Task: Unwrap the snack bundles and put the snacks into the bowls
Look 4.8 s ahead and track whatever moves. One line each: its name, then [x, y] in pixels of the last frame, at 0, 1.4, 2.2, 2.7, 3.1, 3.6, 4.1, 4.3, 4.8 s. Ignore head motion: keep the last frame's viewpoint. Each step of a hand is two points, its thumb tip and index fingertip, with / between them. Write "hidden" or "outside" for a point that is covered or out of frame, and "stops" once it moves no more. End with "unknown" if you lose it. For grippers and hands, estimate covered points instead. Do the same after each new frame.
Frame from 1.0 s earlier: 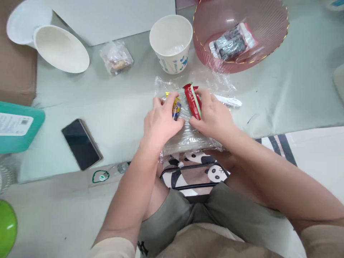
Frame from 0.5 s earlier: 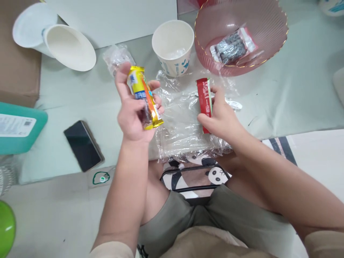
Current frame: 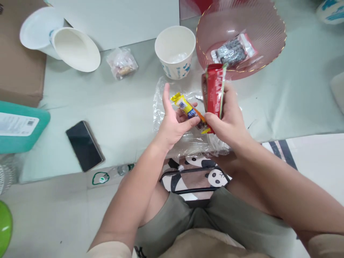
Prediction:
yellow snack bar: [191, 113] [282, 6] [229, 31] stops
red snack stick packets: [214, 95] [306, 6] [237, 44] stops
clear plastic wrap sheet: [191, 122] [191, 122] [184, 116] [178, 113] [186, 120] [193, 117] [214, 132] [215, 135] [182, 99]
left hand: [201, 117]/[169, 84] [185, 107]/[189, 104] [194, 121]/[198, 115] [163, 105]/[151, 96] [152, 105]/[131, 84] [167, 106]/[150, 87] [192, 113]/[182, 94] [195, 116]/[188, 115] [150, 81]/[148, 92]
right hand: [203, 114]/[207, 84] [259, 26]/[267, 17] [218, 96]/[226, 80] [223, 96]/[224, 82] [230, 91]/[229, 89] [239, 80]/[244, 87] [255, 76]/[236, 95] [254, 85]/[243, 91] [236, 77]/[216, 89]

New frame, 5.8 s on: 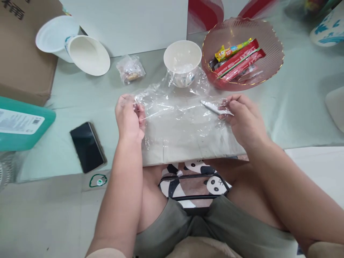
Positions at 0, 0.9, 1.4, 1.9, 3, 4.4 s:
clear plastic wrap sheet: [180, 111] [186, 115] [182, 121] [179, 119] [205, 113] [194, 114]
left hand: [136, 92]/[133, 99] [148, 94]/[141, 102] [143, 95]/[139, 101] [143, 90]/[143, 100] [167, 114]/[155, 100] [154, 105]/[145, 91]
right hand: [225, 99]/[225, 105] [217, 100]/[224, 105] [211, 112]/[210, 111] [211, 116]/[202, 107] [253, 100]/[251, 80] [248, 100]/[263, 71]

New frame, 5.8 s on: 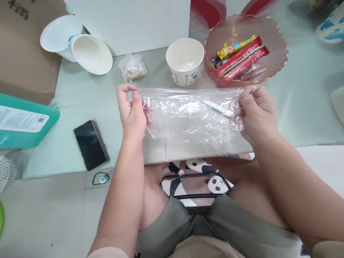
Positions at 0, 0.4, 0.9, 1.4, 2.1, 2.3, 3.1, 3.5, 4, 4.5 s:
clear plastic wrap sheet: [193, 113] [189, 117] [185, 119] [188, 121] [181, 121] [185, 124] [196, 123] [192, 120] stops
left hand: [135, 90]/[136, 91] [155, 106]/[146, 92] [177, 123]/[173, 112] [186, 133]/[188, 115] [162, 112]/[159, 102] [161, 118]/[164, 106] [165, 97]/[161, 92] [184, 114]/[165, 85] [189, 121]/[175, 90] [185, 116]/[179, 104]
right hand: [236, 94]/[243, 97] [229, 106]/[235, 94] [202, 131]/[199, 131] [202, 129]/[197, 135] [198, 139]/[197, 143] [201, 139]/[198, 142] [215, 104]/[220, 107] [213, 105]/[215, 105] [212, 110]/[207, 100] [213, 108]/[207, 104]

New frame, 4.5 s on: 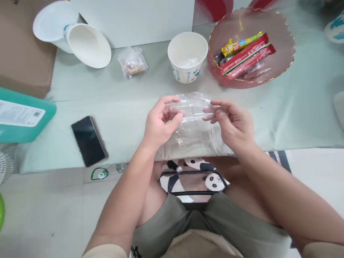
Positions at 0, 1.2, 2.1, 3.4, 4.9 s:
clear plastic wrap sheet: [192, 117] [194, 112] [195, 113] [197, 114] [195, 125]
left hand: [186, 115]/[180, 102] [167, 100]/[162, 94] [184, 114]/[173, 89] [187, 114]/[180, 107] [199, 133]/[202, 116]
right hand: [215, 108]/[209, 104] [227, 101]/[220, 99] [216, 109]/[214, 100] [202, 117]/[202, 108] [191, 135]/[192, 137]

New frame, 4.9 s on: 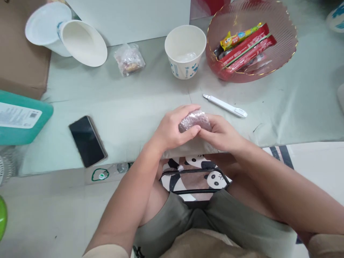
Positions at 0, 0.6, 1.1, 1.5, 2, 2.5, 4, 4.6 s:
clear plastic wrap sheet: [195, 121] [194, 117] [187, 112] [185, 110] [179, 33] [181, 58] stops
small plastic-wrapped snack bundle: [130, 59] [130, 59] [130, 59] [130, 59] [130, 59] [130, 59] [189, 119] [187, 119]
left hand: [198, 129]/[202, 111] [198, 122]/[195, 101] [191, 111]/[186, 108] [189, 115]/[187, 109] [170, 107]/[169, 108] [172, 110]/[172, 110] [169, 103]/[166, 105] [190, 123]/[182, 108]
right hand: [191, 131]/[191, 134] [196, 117]/[199, 115] [187, 120]/[194, 115] [185, 110]/[193, 113] [196, 32]/[194, 35] [186, 55]/[186, 53] [182, 138]/[189, 107] [224, 109]/[226, 107]

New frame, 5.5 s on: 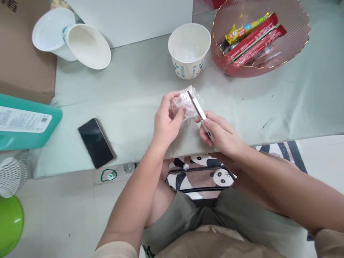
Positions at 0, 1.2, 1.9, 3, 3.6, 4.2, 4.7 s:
small plastic-wrapped snack bundle: [185, 104] [169, 97] [174, 100] [205, 118] [188, 104] [191, 113] [191, 117]
white utility knife: [200, 113] [192, 117] [218, 102] [227, 100] stops
left hand: [188, 106]/[181, 97] [170, 91]/[155, 91] [173, 95]/[160, 91] [206, 121]/[197, 96] [183, 91]/[176, 96] [189, 100]/[183, 95] [196, 117]/[188, 116]
right hand: [200, 119]/[197, 124] [193, 124]/[193, 131] [223, 107]/[219, 102] [240, 85]/[238, 92] [209, 121]/[204, 125] [209, 122]/[197, 122] [202, 120]/[199, 113]

